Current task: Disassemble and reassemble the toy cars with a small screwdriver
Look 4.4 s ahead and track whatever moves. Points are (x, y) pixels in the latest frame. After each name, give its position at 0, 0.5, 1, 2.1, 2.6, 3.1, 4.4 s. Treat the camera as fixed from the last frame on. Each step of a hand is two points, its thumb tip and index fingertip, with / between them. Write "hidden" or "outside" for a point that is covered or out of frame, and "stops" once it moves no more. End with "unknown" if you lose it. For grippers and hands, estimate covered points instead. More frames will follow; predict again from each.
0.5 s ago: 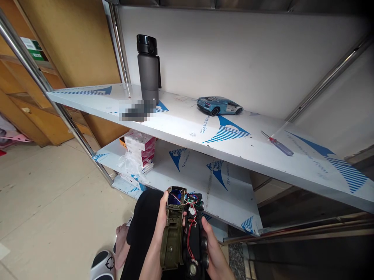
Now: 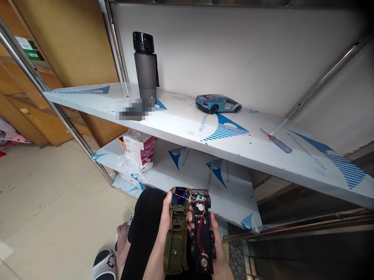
olive green toy truck: (189, 231) (188, 231) (186, 232) (186, 232) (187, 232) (187, 232) (180, 228)
left hand: (173, 189)/(195, 202) (171, 190)/(192, 202) (170, 188)/(191, 203) (170, 190)/(189, 203) (169, 189)/(190, 203) (171, 190)/(190, 203) (179, 197)/(177, 191)
right hand: (209, 211)/(187, 214) (207, 214)/(188, 219) (204, 216)/(190, 218) (203, 215)/(187, 217) (203, 215)/(188, 220) (204, 215)/(189, 219) (182, 219)/(183, 211)

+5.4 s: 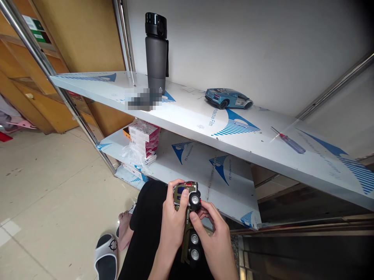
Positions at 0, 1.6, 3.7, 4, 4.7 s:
olive green toy truck: (189, 221) (181, 211) hidden hidden (174, 198)
small purple and red screwdriver: (289, 141) (289, 141) (289, 141) (291, 141) (306, 129)
left hand: (185, 189)/(185, 184) (166, 181)/(185, 192) unknown
right hand: (192, 211)/(193, 205) (192, 239)/(178, 237) (234, 219)/(220, 227) (303, 139)/(304, 140) (313, 124)/(304, 129)

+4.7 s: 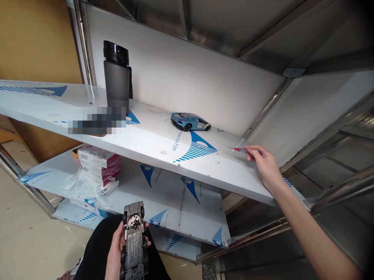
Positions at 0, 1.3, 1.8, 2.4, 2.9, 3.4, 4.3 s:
olive green toy truck: (134, 241) (137, 254) (140, 266) (140, 264) (143, 261) (147, 260) (144, 259)
small purple and red screwdriver: (245, 151) (204, 242) (189, 237) (189, 233) (184, 238) (182, 236) (176, 238)
left hand: (131, 223)/(140, 220) (130, 224)/(142, 218) (134, 223)/(142, 219) (134, 223)/(141, 217) (130, 225)/(134, 211) (136, 226)/(141, 212) (133, 225)/(136, 212)
right hand: (248, 148)/(245, 151) (208, 237)/(206, 244) (191, 234)/(188, 238) (189, 231)/(187, 236) (186, 236)/(182, 239) (184, 228)/(179, 227) (179, 230)/(171, 228)

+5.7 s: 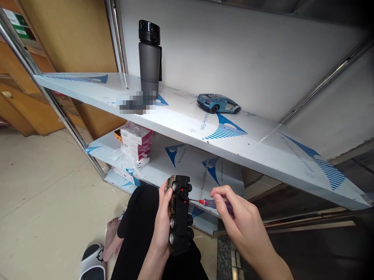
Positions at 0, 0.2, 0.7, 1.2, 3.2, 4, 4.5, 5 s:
small purple and red screwdriver: (212, 204) (211, 203) (214, 203) (215, 204) (301, 151) (281, 152) (246, 196) (212, 211)
right hand: (217, 198)/(211, 200) (216, 200)/(210, 198) (217, 199)/(214, 199) (219, 199)/(214, 198) (298, 150)/(298, 151) (276, 152)/(277, 152) (250, 192)/(249, 196) (211, 209)/(212, 213)

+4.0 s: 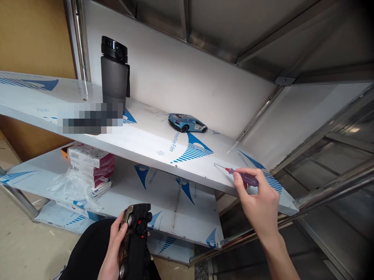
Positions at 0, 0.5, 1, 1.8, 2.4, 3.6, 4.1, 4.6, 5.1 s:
olive green toy truck: hidden (144, 256) (143, 261) (141, 271) (144, 269) (143, 270) stops
small purple and red screwdriver: (238, 175) (213, 228) (180, 254) (180, 249) (178, 246) (176, 249) stops
right hand: (235, 176)/(236, 175) (216, 224)/(216, 227) (178, 252)/(180, 254) (177, 245)/(179, 245) (183, 238)/(182, 250) (182, 239)/(177, 245) (181, 241)/(177, 248) (182, 243)/(173, 240) (182, 241)/(174, 236)

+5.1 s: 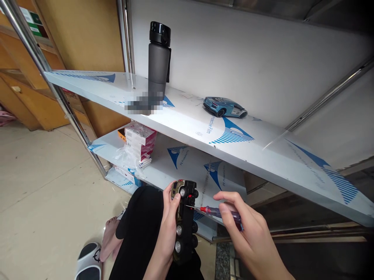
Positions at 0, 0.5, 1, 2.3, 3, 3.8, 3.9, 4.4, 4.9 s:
olive green toy truck: (185, 222) (186, 222) (186, 222) (184, 220) (187, 220) (187, 220) (184, 217) (186, 212) (186, 214)
small purple and red screwdriver: (215, 212) (216, 213) (216, 213) (215, 218) (219, 217) (221, 217) (226, 218) (248, 212) (251, 200)
left hand: (176, 192)/(176, 182) (177, 191)/(177, 182) (177, 191)/(177, 182) (176, 190)/(175, 181) (179, 191)/(178, 181) (180, 191)/(177, 181) (177, 189)/(175, 180) (181, 186)/(177, 180) (183, 188)/(178, 181)
right hand: (223, 207)/(215, 202) (223, 209)/(216, 202) (223, 209)/(216, 204) (220, 214)/(213, 208) (222, 213)/(217, 210) (223, 209)/(216, 216) (229, 213)/(222, 219) (257, 198)/(245, 210) (258, 190)/(249, 196)

